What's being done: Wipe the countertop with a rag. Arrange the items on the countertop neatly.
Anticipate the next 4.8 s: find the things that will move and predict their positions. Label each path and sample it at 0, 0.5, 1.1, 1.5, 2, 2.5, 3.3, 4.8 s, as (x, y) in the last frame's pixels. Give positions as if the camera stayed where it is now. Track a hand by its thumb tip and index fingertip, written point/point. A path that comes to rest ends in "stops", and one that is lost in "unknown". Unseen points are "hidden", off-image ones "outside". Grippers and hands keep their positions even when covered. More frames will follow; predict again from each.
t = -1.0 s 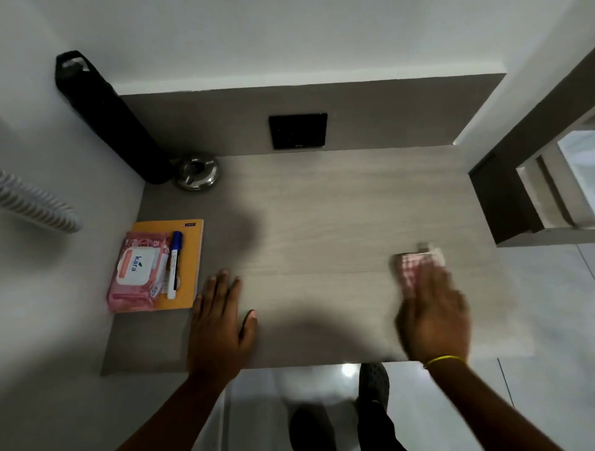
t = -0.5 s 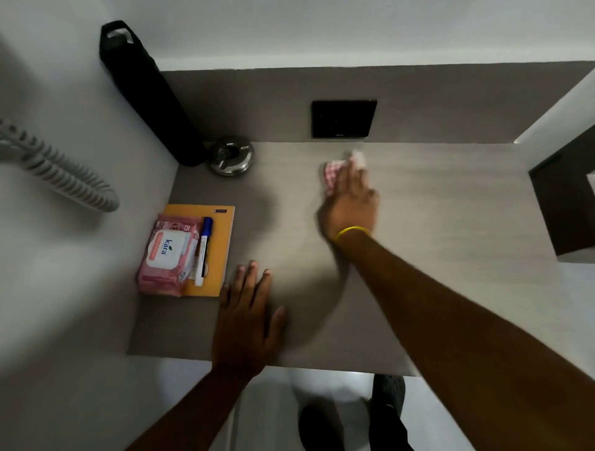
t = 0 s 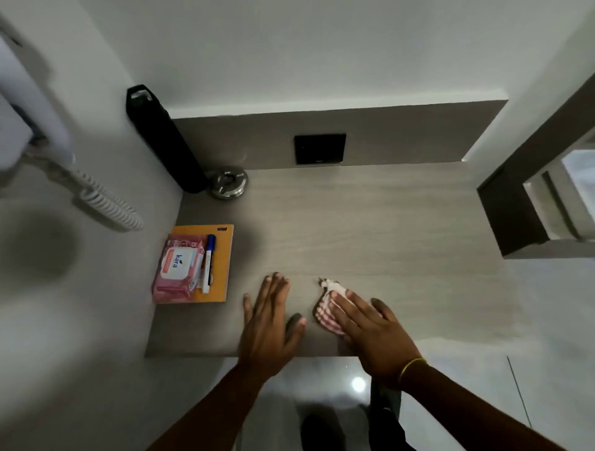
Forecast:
red and white checkered rag: (331, 306) (359, 304) (420, 282) (540, 215) (587, 209) (582, 199) (593, 202) (593, 202)
orange notebook with pink wipes pack and marker: (193, 264) (193, 264) (193, 264) (193, 264) (193, 264) (193, 264) (193, 264) (238, 240)
left hand: (299, 315)/(283, 279) (343, 307)/(326, 295) (422, 273)/(421, 262) (544, 193)/(552, 179) outside (590, 208)/(591, 182) (352, 191)/(326, 146) (243, 261)/(208, 244)
right hand: (349, 339)/(333, 304) (368, 342)/(391, 309) (430, 304)/(441, 297) (578, 239)/(584, 226) outside outside (384, 214)/(393, 154) (255, 246)/(252, 209)

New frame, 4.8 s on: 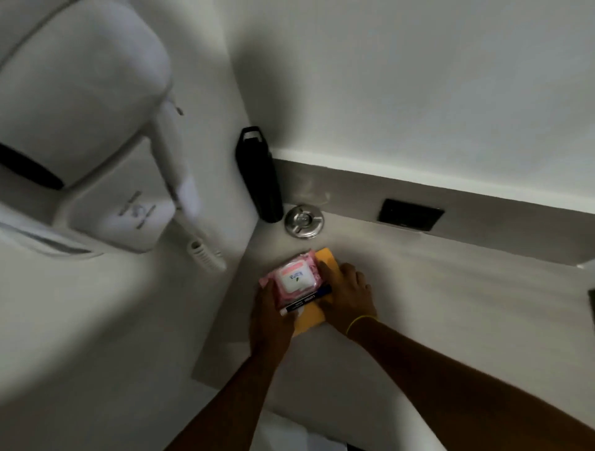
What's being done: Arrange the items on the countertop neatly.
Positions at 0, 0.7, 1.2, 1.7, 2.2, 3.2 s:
orange notebook with pink wipes pack and marker: (302, 287) (415, 255) (429, 256) stops
round steel ashtray: (304, 221) (304, 221) (304, 221) (305, 225) (405, 237) (550, 279)
left hand: (302, 312)/(273, 283) (404, 268)/(402, 229) (340, 237)/(327, 214) (308, 231)/(298, 219) (399, 265)/(395, 229) (536, 310)/(544, 263)
right hand: (319, 301)/(323, 261) (416, 272)/(452, 244) (343, 237)/(352, 215) (307, 249)/(316, 211) (408, 263)/(427, 231) (556, 308)/(587, 278)

